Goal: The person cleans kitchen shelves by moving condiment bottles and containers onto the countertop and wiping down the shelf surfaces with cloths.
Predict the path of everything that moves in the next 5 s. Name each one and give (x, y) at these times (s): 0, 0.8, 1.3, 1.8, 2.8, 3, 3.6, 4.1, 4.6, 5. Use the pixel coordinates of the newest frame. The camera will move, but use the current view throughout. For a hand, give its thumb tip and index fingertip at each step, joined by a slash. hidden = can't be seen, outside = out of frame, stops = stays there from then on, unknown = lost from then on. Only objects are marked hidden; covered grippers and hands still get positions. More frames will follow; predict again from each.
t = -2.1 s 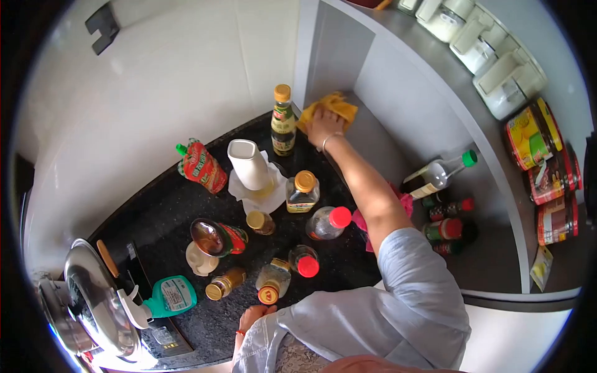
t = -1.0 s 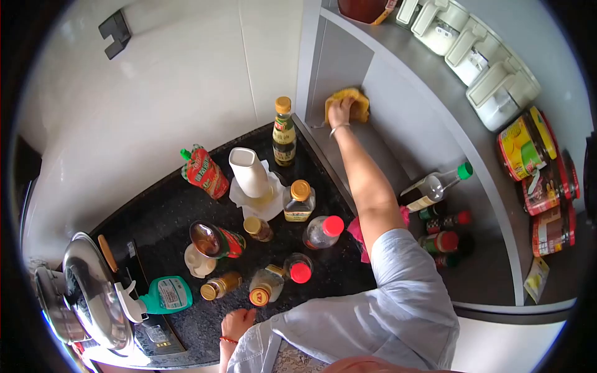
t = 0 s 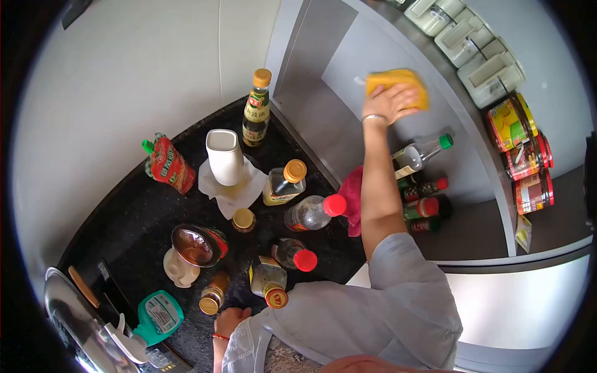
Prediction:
yellow cloth: (399, 88) (326, 100) (314, 86) (315, 112) (377, 134) (416, 116) (335, 98) (327, 85) (362, 122) (341, 127)
right hand: (378, 84)/(402, 78) (331, 96)/(328, 89) (324, 77)/(321, 78) (306, 112)/(312, 114) (366, 109)/(374, 118) (401, 85)/(399, 93) (328, 110)/(333, 105) (317, 99)/(321, 88) (361, 127)/(373, 122) (358, 125)/(361, 119)

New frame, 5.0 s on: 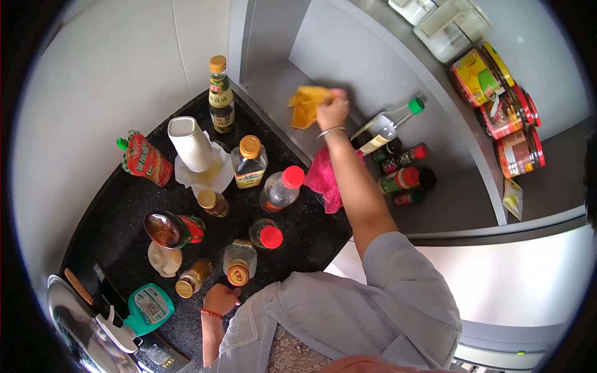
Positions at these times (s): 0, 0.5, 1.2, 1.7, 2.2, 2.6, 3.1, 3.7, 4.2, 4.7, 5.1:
yellow cloth: (309, 104) (288, 68) (267, 81) (326, 188) (308, 228) stops
pink cloth: (324, 178) (324, 178) (324, 178) (324, 178) (333, 172) (312, 98) (287, 75) (297, 25) (274, 1) (294, 4) (330, 45)
left hand: (239, 291)/(238, 301) (240, 293)/(235, 295) (239, 289)/(239, 300) (239, 291)/(236, 301) (249, 299)/(240, 305) (247, 299)/(238, 307) (247, 293)/(240, 302) (245, 296)/(240, 305) stops
right hand: (325, 100)/(327, 94) (298, 79)/(298, 77) (277, 103)/(269, 92) (337, 189)/(326, 180) (335, 180)/(343, 172) (288, 104)/(305, 94) (292, 74)/(289, 74) (263, 17)/(269, 17) (253, 7)/outside (290, 7)/(301, 3) (325, 61)/(332, 54)

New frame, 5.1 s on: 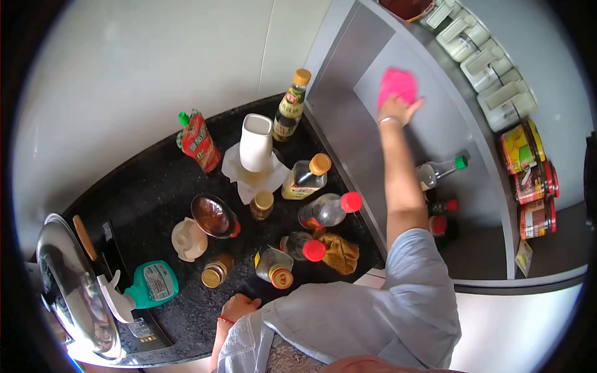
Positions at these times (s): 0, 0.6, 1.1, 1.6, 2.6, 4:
pink cloth: (397, 88) (451, 118) (458, 125) (361, 106) (366, 105) (362, 118)
right hand: (389, 101)/(396, 96) (427, 102)/(446, 104) (422, 111)/(440, 109) (350, 121)/(357, 114) (345, 112)/(354, 104) (328, 135)/(329, 117)

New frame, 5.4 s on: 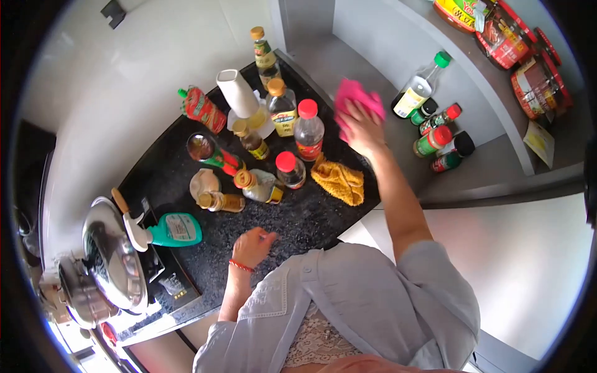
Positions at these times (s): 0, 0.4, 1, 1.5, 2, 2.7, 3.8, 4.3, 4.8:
pink cloth: (358, 103) (387, 143) stops
tall clear bottle with red cap and red label: (309, 131) (309, 131) (315, 114) (334, 18) (314, 1) stops
square dark bottle with orange cap: (282, 108) (282, 108) (282, 108) (282, 108) (282, 108) (349, 34) (348, 20) stops
tall soy sauce bottle with green-cream label: (266, 59) (266, 59) (266, 59) (266, 59) (266, 59) (266, 59) (286, 28) (308, 17) (308, 16)
left hand: (275, 237)/(265, 238) (265, 236)/(249, 220) (280, 209)/(239, 188) (282, 211)/(246, 191) (285, 205)/(259, 183) (283, 203)/(263, 185) (283, 205)/(267, 190) (283, 205)/(260, 188) (284, 202)/(264, 185)
right hand: (346, 127)/(342, 113) (340, 143)/(348, 123) (303, 130)/(319, 104) (322, 30)/(343, 18) (302, 119)/(298, 81) (342, 41)/(352, 38) (274, 48)/(293, 32) (293, 31)/(320, 21) (298, 189)/(289, 154)

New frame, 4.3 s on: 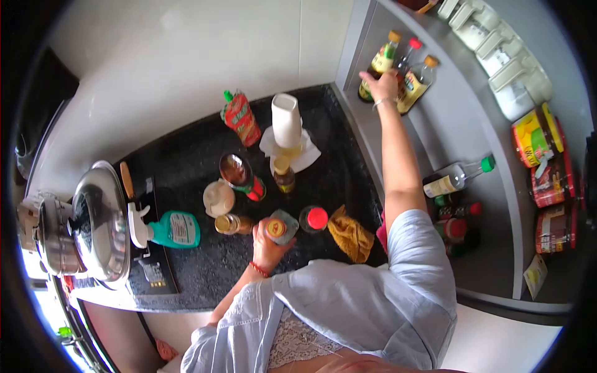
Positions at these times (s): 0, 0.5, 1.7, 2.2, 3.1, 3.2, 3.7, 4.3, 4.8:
short dark bottle with red cap: (313, 220) (314, 218) (428, 112) stops
gold-capped bottle with yellow label: (280, 228) (281, 224) (381, 110) (396, 86) stops
slim oil bottle with gold cap: (284, 174) (284, 174) hidden hidden (286, 173) (301, 174) (435, 130) stops
red and green squeeze bottle: (242, 176) (242, 176) (242, 176) (242, 176) (242, 176) (242, 176) (243, 175) (356, 115) (409, 100)
left hand: (292, 242)/(275, 220) (294, 241)/(280, 218) (380, 143)/(370, 125) (391, 115)/(377, 99) (290, 230)/(265, 212) (284, 217)/(252, 204) (269, 187)/(238, 182) (378, 151)/(364, 130) (407, 128)/(390, 105)
right hand: (359, 74)/(387, 72) (314, 238)/(317, 201) (398, 136)/(417, 136) (392, 206)/(396, 202) (280, 190)/(289, 169) (291, 187)/(304, 169) (418, 132)/(432, 136) (397, 166)/(407, 164) (384, 235)/(391, 228)

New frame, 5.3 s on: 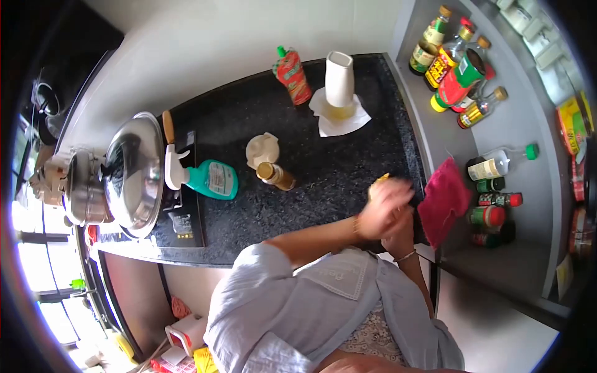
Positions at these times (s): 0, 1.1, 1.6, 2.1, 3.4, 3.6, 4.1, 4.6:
pink cloth: (444, 200) (444, 200) (444, 200) (444, 200) (444, 200) (448, 199) (449, 158) (432, 201)
small brown spice bottle with gold lid: (275, 175) (464, 110) (465, 108) stops
clear bottle with green cap: (497, 163) (497, 163) (497, 163) (497, 163) (502, 159) (457, 147) (360, 140) (364, 136)
left hand: (401, 209)/(406, 189) (465, 128)/(456, 113) (458, 133)/(448, 112) (454, 130)/(445, 115) (490, 180)/(492, 150) (456, 172)/(454, 143) (367, 161)/(357, 136) (373, 157)/(362, 135)
right hand: (383, 222)/(386, 201) (374, 229)/(375, 218) (385, 236)/(385, 225) (390, 240)/(392, 228) (411, 245)/(419, 238) (434, 228)/(445, 218) (463, 152)/(473, 150) (435, 200)/(448, 190)

